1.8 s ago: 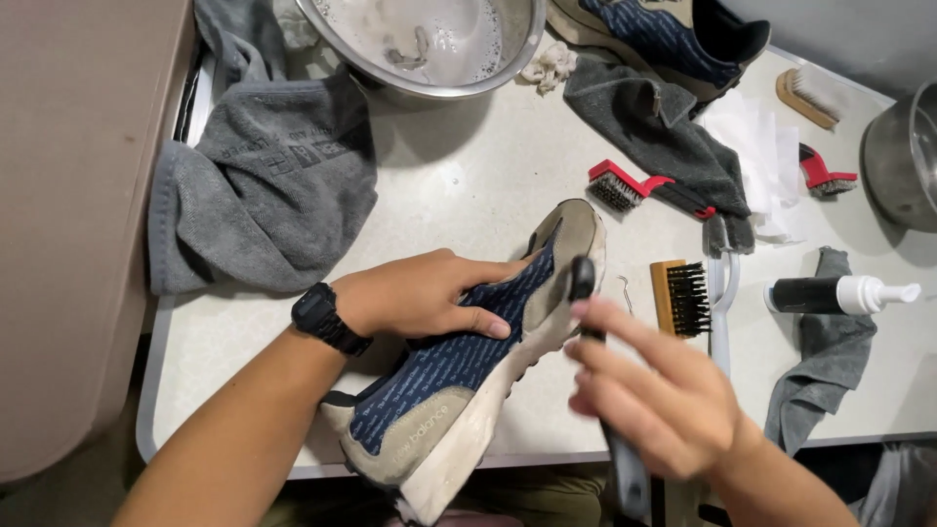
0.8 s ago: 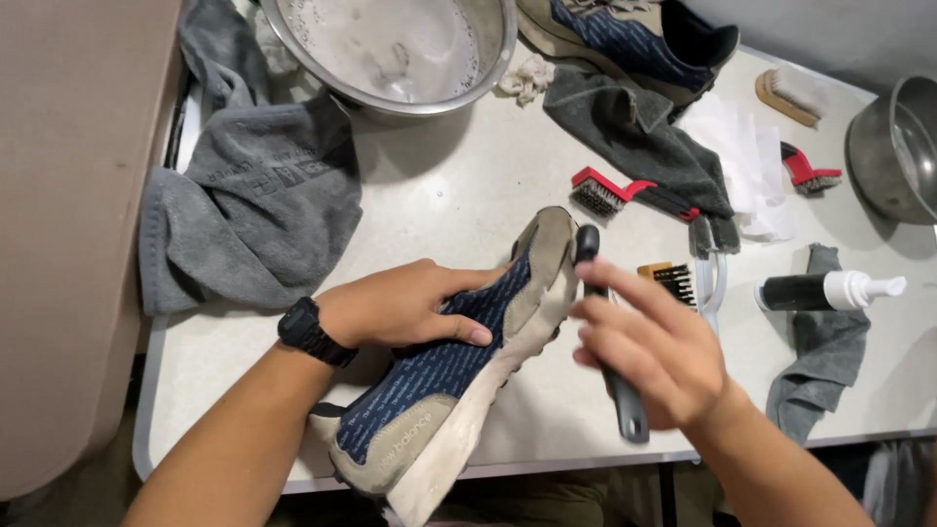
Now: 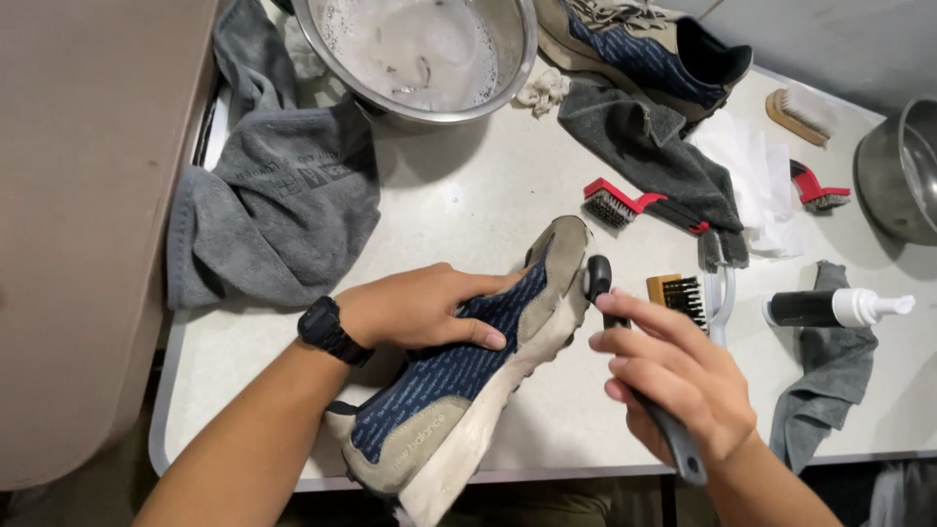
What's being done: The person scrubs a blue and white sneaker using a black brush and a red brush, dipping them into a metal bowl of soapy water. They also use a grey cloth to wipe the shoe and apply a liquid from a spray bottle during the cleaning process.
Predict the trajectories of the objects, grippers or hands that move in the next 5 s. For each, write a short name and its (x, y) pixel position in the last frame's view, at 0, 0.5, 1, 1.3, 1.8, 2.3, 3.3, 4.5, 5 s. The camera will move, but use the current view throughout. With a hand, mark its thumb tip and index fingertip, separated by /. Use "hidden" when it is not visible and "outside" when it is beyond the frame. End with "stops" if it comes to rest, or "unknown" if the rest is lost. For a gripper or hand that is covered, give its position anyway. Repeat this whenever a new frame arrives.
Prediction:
slim black brush: (634, 369) (635, 387) (707, 333) (769, 295) (753, 306) (743, 289) (672, 220) (667, 249) (701, 218)
left hand: (501, 343)/(532, 275) (503, 343)/(530, 276) (500, 344)/(530, 275) (497, 344)/(524, 273) (500, 345)/(524, 272) (500, 343)/(525, 269) (505, 347)/(533, 297) (506, 346)/(532, 291) (504, 346)/(530, 289)
right hand: (619, 390)/(621, 366) (616, 411)/(618, 387) (715, 360)/(693, 335) (797, 306)/(796, 290) (769, 311)/(774, 305) (786, 283)/(773, 293) (694, 179)/(682, 190) (685, 210)/(668, 216) (732, 182)/(723, 188)

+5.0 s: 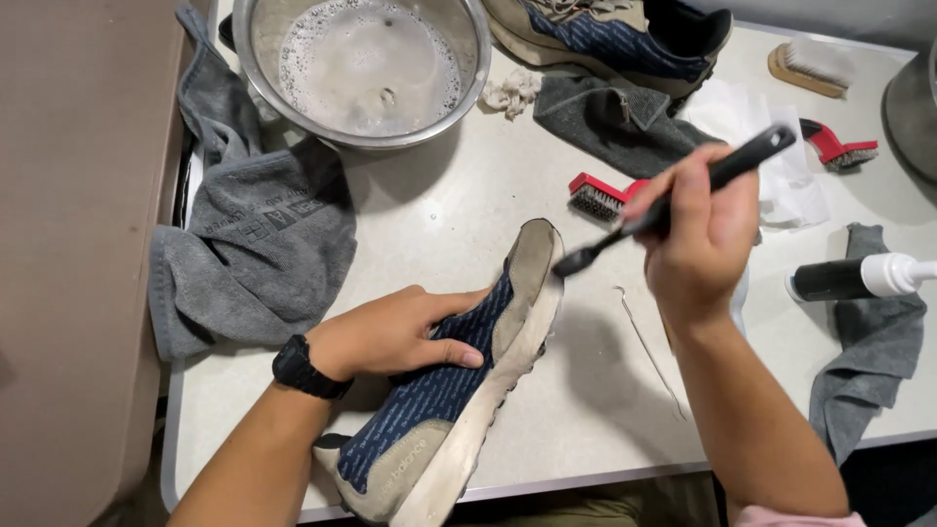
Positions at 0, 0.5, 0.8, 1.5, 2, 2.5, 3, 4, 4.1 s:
slim black brush: (668, 205) (630, 189) (617, 168) (614, 172) (610, 166) (594, 186) (622, 169) (641, 162) (598, 206)
left hand: (479, 359)/(508, 296) (486, 361)/(508, 293) (490, 359)/(509, 291) (482, 363)/(498, 297) (471, 357)/(489, 295) (477, 361)/(487, 325) (478, 363)/(486, 328) (468, 362)/(488, 299) (467, 362)/(488, 299)
right hand: (694, 163)/(688, 169) (653, 143)/(644, 150) (639, 124)/(632, 131) (640, 130)/(631, 136) (635, 130)/(625, 136) (604, 136)/(601, 156) (645, 121)/(638, 131) (672, 114)/(651, 116) (617, 148)/(592, 146)

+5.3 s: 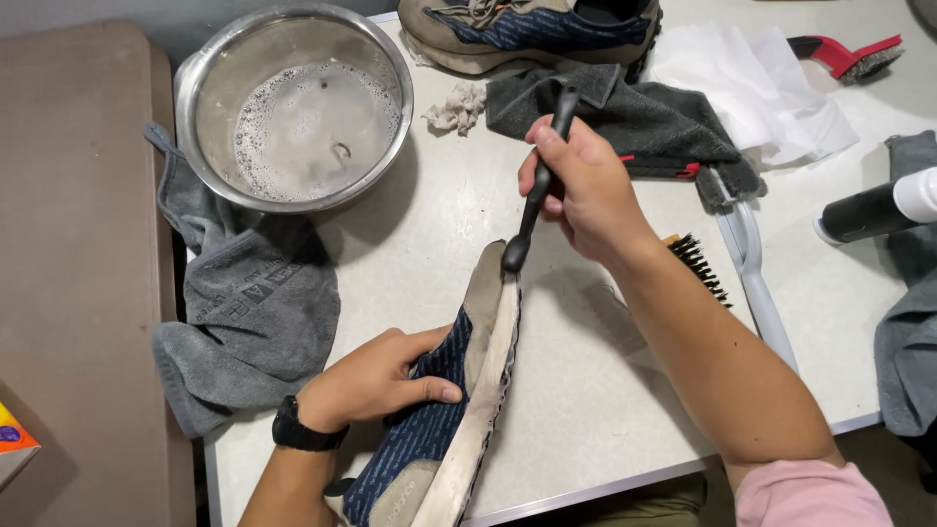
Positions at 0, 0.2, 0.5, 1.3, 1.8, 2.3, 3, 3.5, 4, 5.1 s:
slim black brush: (540, 180) (528, 193) (529, 186) (523, 202) (530, 186) (513, 236) (514, 252) (510, 286) (531, 254) (543, 192)
right hand: (542, 129)/(530, 137) (524, 143)/(511, 147) (527, 135)/(515, 140) (513, 147)/(503, 158) (530, 147)/(520, 154) (490, 183)/(482, 193) (496, 210)/(492, 215) (480, 263)/(480, 266) (504, 231)/(505, 230) (535, 144)/(531, 151)

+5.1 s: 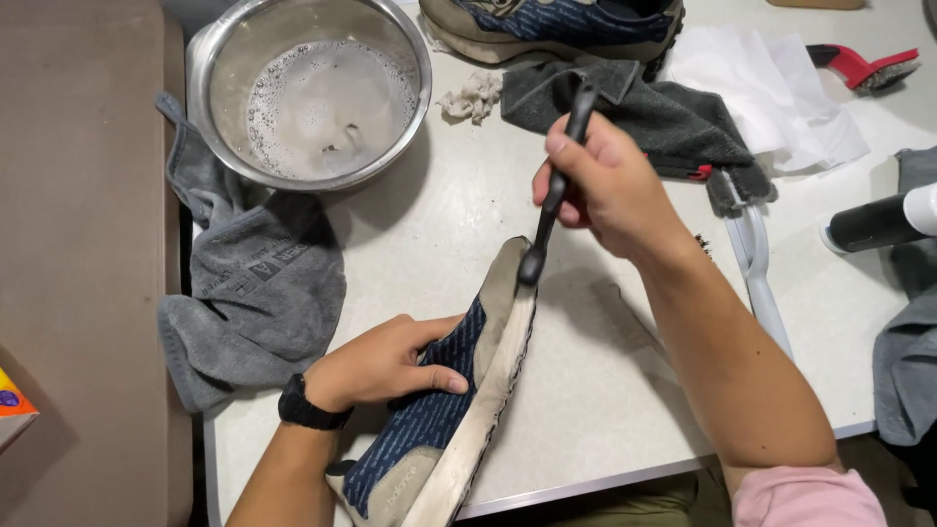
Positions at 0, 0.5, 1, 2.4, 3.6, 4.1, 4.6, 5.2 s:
blue and beige sneaker: (445, 398) (445, 396) (443, 398) (420, 409) (424, 372) (412, 355) (437, 320) (422, 372)
slim black brush: (556, 186) (555, 176) (537, 220) (506, 339) stops
dark grey cloth: (637, 114) (637, 114) (637, 114) (588, 96) (430, 288) (403, 371) (371, 489) outside
left hand: (464, 386)/(484, 321) (461, 383)/(481, 320) (464, 387)/(487, 319) (450, 385)/(466, 308) (427, 292)/(442, 274) (427, 281)/(438, 283) (436, 301)/(453, 288) (425, 320)/(451, 299)
right hand: (554, 136)/(548, 144) (556, 133)/(554, 142) (519, 171)/(519, 179) (635, 129)/(641, 101) (422, 382)/(420, 347) (415, 468)/(399, 439) outside (635, 470)/outside

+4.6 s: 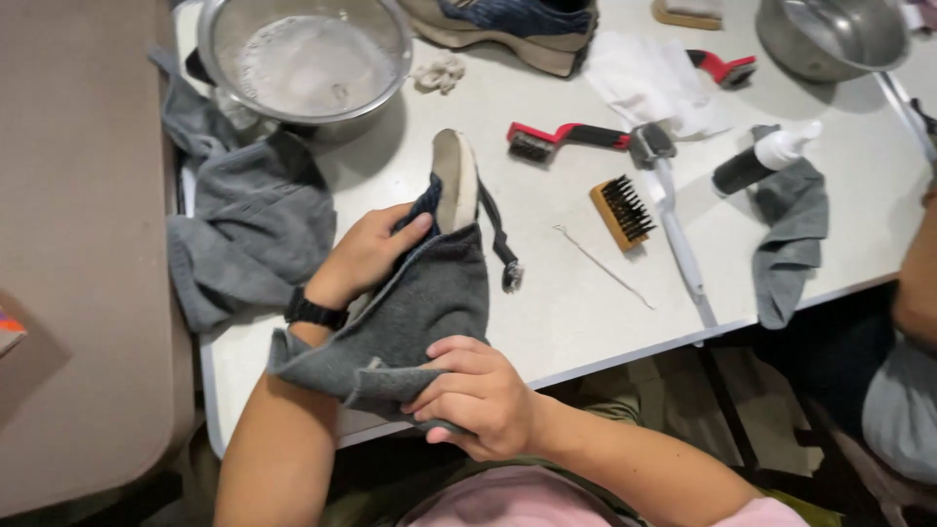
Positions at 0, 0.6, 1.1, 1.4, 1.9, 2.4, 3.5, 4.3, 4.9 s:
blue and beige sneaker: (427, 242) (419, 279) (418, 273) (419, 274) (418, 277) (411, 284) (405, 282) (417, 291) (411, 292)
dark grey cloth: (403, 325) (531, 393) (549, 276) (417, 306) (527, 304) hidden (493, 108) stops
red brush with black grip: (570, 132) (570, 132) (570, 132) (570, 132) (570, 132) (570, 132) (594, 145) (557, 172) (557, 134)
left hand: (429, 219)/(438, 218) (425, 223)/(440, 221) (422, 222)/(437, 218) (430, 217)/(440, 207) (423, 226)/(433, 229) (430, 247)/(403, 227) (435, 224)/(414, 236) (432, 227)/(434, 222) (427, 233)/(439, 215)
right hand: (433, 439)/(420, 418) (599, 310)/(585, 355) (697, 245)/(638, 264) (417, 364)/(446, 357) (615, 234)/(617, 242) unknown

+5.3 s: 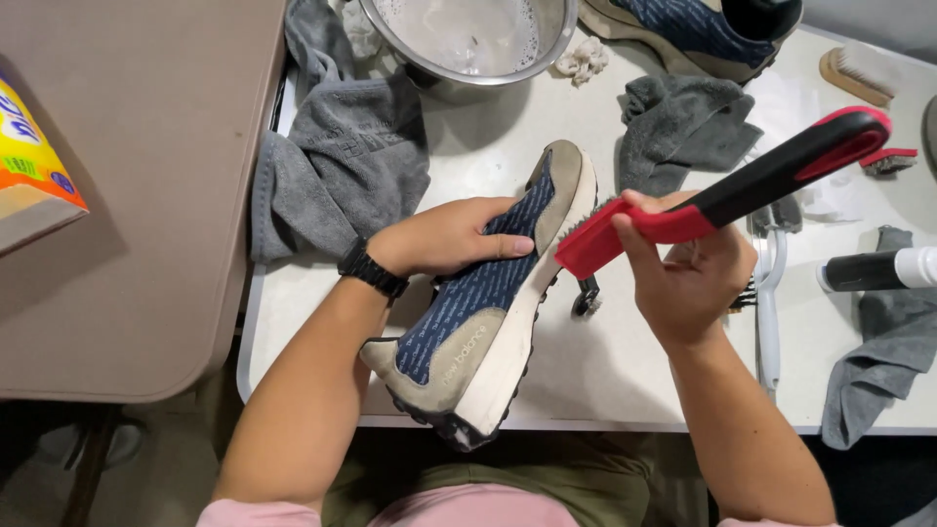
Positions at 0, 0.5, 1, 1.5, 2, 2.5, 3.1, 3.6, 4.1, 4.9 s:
red brush with black grip: (706, 209) outside outside outside outside (563, 39) (680, 197) (604, 236) (703, 230) (607, 358)
left hand: (533, 245)/(537, 228) (524, 248)/(517, 249) (519, 252)/(509, 255) (519, 256)/(516, 255) (521, 255)/(515, 253) (521, 243)/(525, 235) (531, 254)/(537, 208) (529, 247)/(536, 221) (527, 237)/(536, 225) (540, 241)/(526, 232)
right hand: (624, 212)/(657, 206) outside outside outside outside unknown

